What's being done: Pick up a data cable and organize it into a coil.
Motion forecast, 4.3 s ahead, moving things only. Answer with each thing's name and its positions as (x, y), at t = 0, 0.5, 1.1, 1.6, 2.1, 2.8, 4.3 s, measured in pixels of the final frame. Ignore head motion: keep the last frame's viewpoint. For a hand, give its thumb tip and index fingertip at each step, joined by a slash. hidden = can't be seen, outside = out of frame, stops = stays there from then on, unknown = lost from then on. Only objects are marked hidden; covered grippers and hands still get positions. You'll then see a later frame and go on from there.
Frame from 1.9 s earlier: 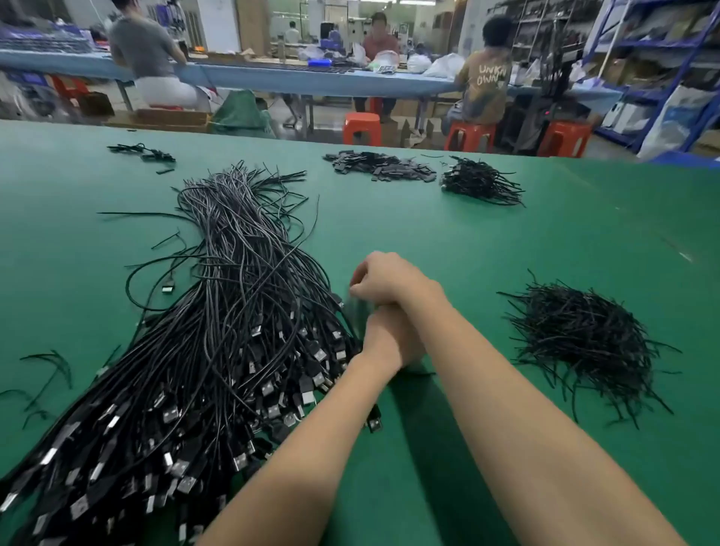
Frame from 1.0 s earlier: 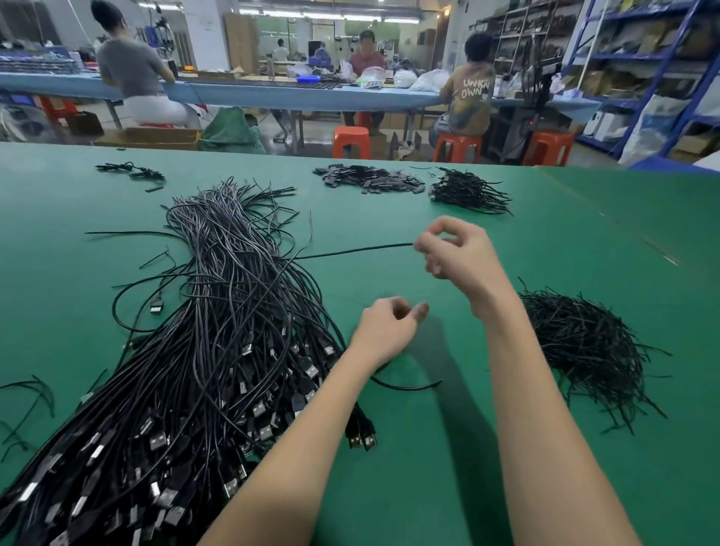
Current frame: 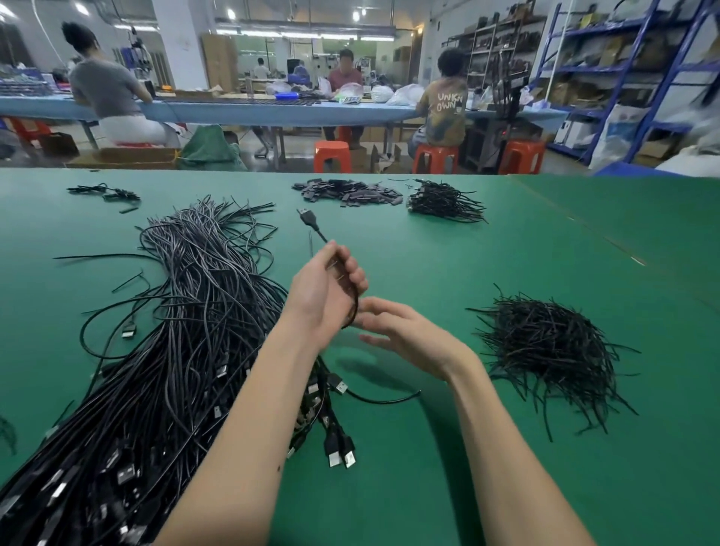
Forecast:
black USB data cable: (352, 310) (428, 323) (408, 336) (390, 306) (373, 296) (359, 281) (379, 297)
left hand: (336, 243)/(347, 257) (343, 263)/(352, 271) (356, 240)/(366, 265) (356, 254)/(394, 259) (315, 239)/(341, 230) (353, 257)/(386, 265) (378, 257)/(387, 285)
right hand: (357, 325)/(341, 314) (441, 312)/(419, 317) (420, 335)/(423, 332) (383, 300)/(375, 295) (428, 327)/(407, 334) (373, 290)/(367, 291) (390, 282)/(384, 278)

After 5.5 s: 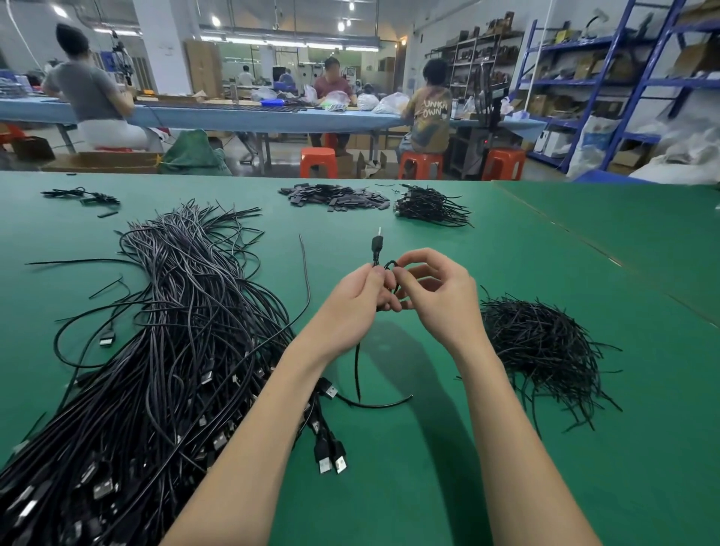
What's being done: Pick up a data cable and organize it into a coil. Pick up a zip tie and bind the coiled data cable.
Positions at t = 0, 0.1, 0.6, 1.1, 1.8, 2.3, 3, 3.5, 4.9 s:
black USB data cable: (382, 281) (383, 282) (393, 284) (388, 285) (390, 290) (389, 287) (371, 299) (379, 297) (380, 298)
left hand: (378, 265)/(393, 288) (378, 266)/(391, 289) (392, 284)/(400, 295) (382, 261)/(385, 290) (383, 290)/(386, 291) (386, 283)/(382, 285) (362, 291)/(362, 296) (369, 290)/(369, 294) (370, 290)/(371, 295)
right hand: (399, 272)/(398, 270) (398, 273)/(397, 272) (387, 269)/(382, 281) (405, 279)/(393, 274) (385, 271)/(384, 275) (391, 275)/(393, 276) (487, 334)/(469, 327) (477, 340)/(468, 332) (459, 286)/(443, 280)

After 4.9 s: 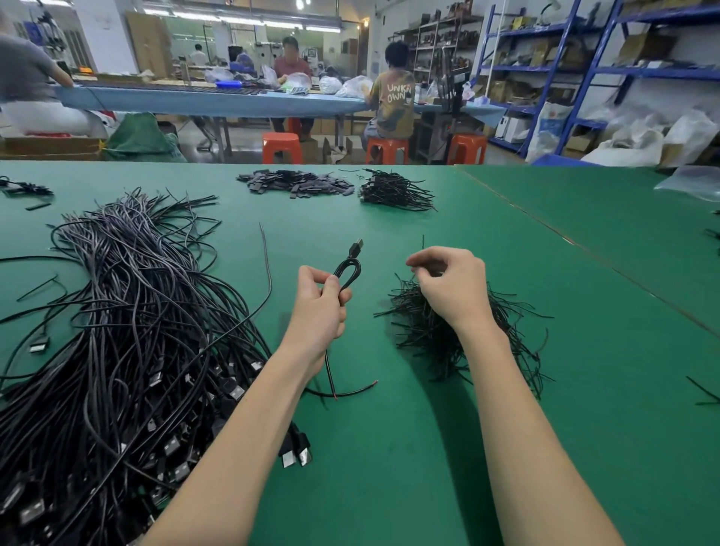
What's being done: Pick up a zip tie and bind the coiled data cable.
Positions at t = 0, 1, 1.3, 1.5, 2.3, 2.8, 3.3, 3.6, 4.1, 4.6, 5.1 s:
black USB data cable: (342, 285) (330, 270) (327, 268) (331, 264) (316, 283) (323, 274) (329, 268) (330, 264) (334, 256) (326, 262) (330, 268)
black twist tie: (423, 253) (323, 260) (318, 262) (326, 259) (330, 263) (332, 264) (334, 257) (337, 257) (344, 252) (332, 255) (339, 263)
left hand: (331, 277)/(332, 282) (326, 257)/(323, 274) (315, 255)/(314, 270) (321, 252)/(319, 267) (331, 274)/(324, 278) (334, 272)/(329, 271) (327, 252)/(323, 249) (333, 258)/(323, 246) (344, 253)/(328, 249) (325, 255)/(325, 254) (337, 263)/(330, 263)
right hand: (421, 269)/(405, 264) (342, 271)/(331, 268) (339, 280)/(341, 274) (347, 278)/(352, 271) (341, 270)/(347, 262) (336, 261)/(341, 264) (341, 250)/(342, 253) (342, 258)/(338, 262) (343, 251)/(336, 254) (337, 258)/(335, 245) (339, 263)/(338, 264)

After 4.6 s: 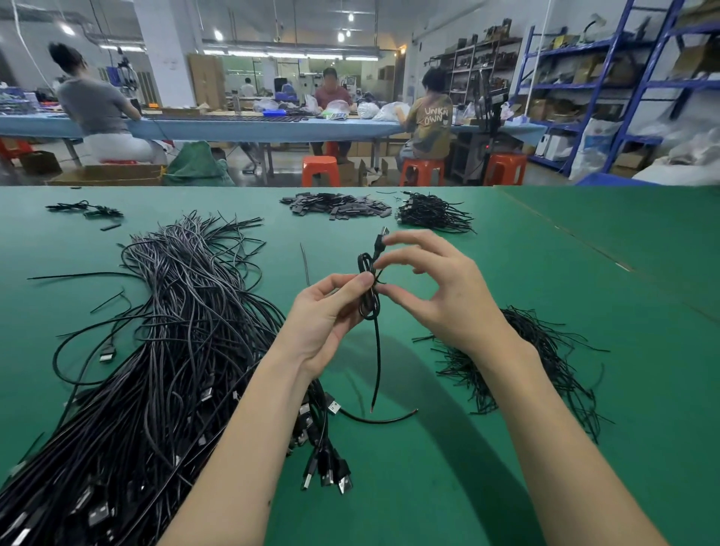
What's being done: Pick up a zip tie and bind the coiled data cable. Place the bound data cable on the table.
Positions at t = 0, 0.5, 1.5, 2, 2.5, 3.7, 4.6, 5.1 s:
black USB data cable: (369, 288) (375, 295) (369, 296) (371, 296) (368, 306) (355, 302) (366, 276) (360, 280)
black twist tie: (376, 281) (383, 289) (380, 289) (377, 292) (376, 300) (364, 296) (367, 276) (365, 278)
left hand: (369, 281)/(368, 280) (381, 290)/(373, 289) (368, 286)/(367, 287) (375, 286)/(369, 289) (372, 295)/(368, 297) (356, 290)/(354, 299) (348, 310)/(354, 313) unknown
right hand: (380, 284)/(379, 271) (382, 289)/(381, 290) (389, 300)/(381, 284) (376, 288)/(376, 296) (377, 303)/(382, 306) (355, 315)/(364, 309) (374, 279)/(379, 280) (275, 351)/(262, 345)

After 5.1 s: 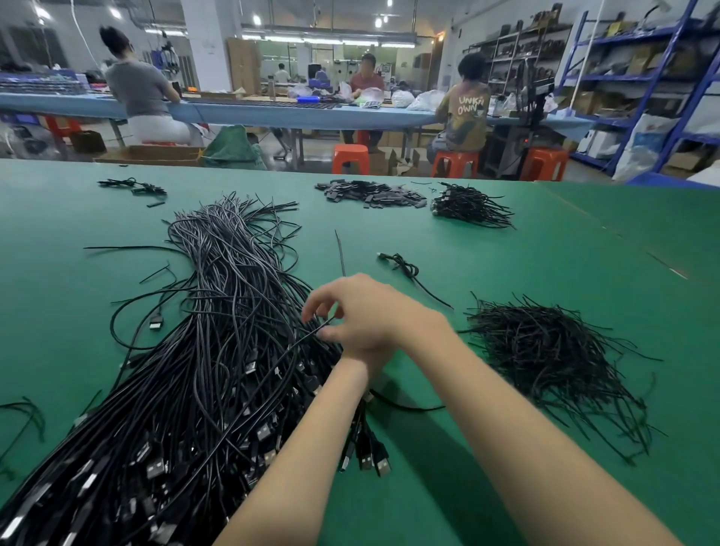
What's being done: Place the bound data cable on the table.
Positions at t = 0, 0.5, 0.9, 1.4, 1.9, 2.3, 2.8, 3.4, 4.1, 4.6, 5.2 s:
black USB data cable: (315, 331) (370, 259) (430, 288) (411, 404) (432, 357) (438, 338) (392, 292) (391, 315) (385, 295) (394, 299) (380, 280)
right hand: (316, 331)/(304, 324) (377, 268)/(376, 273) (438, 285)/(434, 292) (397, 356)/(396, 363) (390, 334)/(399, 356) (438, 346)/(453, 362) (421, 270)/(399, 280) (417, 294)/(427, 296) (422, 350)/(414, 356) (420, 290)/(401, 290) (397, 324)/(394, 328)

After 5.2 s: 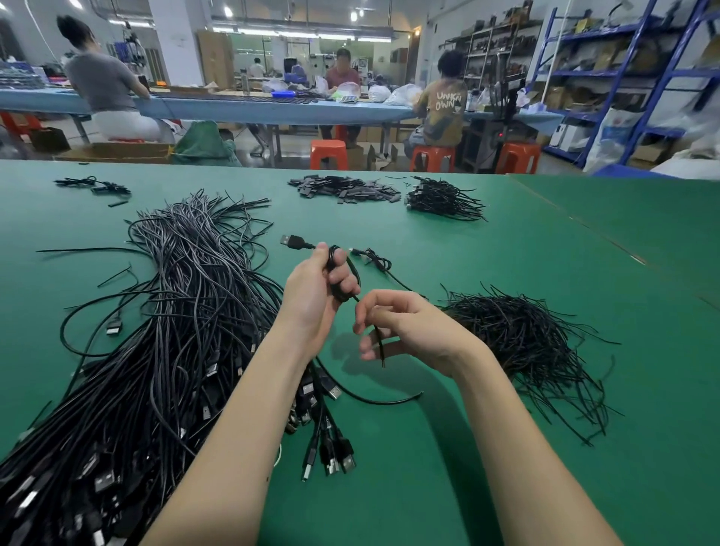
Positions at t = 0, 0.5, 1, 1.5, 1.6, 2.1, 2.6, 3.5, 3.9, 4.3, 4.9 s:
black USB data cable: (344, 276) (368, 277) (373, 272) (361, 266) (360, 266) (370, 269) (403, 283) (366, 287) (364, 285) (369, 280) (370, 284)
black twist tie: hidden hidden hidden hidden hidden hidden hidden hidden (427, 344) (395, 298) (368, 268)
left hand: (323, 244)/(342, 261) (349, 241)/(364, 274) (367, 262)/(377, 266) (349, 253)/(367, 256) (348, 254)/(366, 258) (358, 279)/(370, 275) (398, 280)/(395, 281) (365, 278)/(358, 282) (363, 276)/(358, 281) (368, 277)/(364, 285) (367, 276)/(363, 288)
right hand: (363, 319)/(359, 323) (376, 267)/(374, 258) (380, 256)/(376, 247) (356, 341)/(352, 341) (357, 325)/(353, 336) (394, 266)/(392, 242) (396, 257)/(401, 279) (441, 330)/(431, 327) (426, 340)/(430, 336) (414, 273)/(408, 269) (379, 272)/(376, 259)

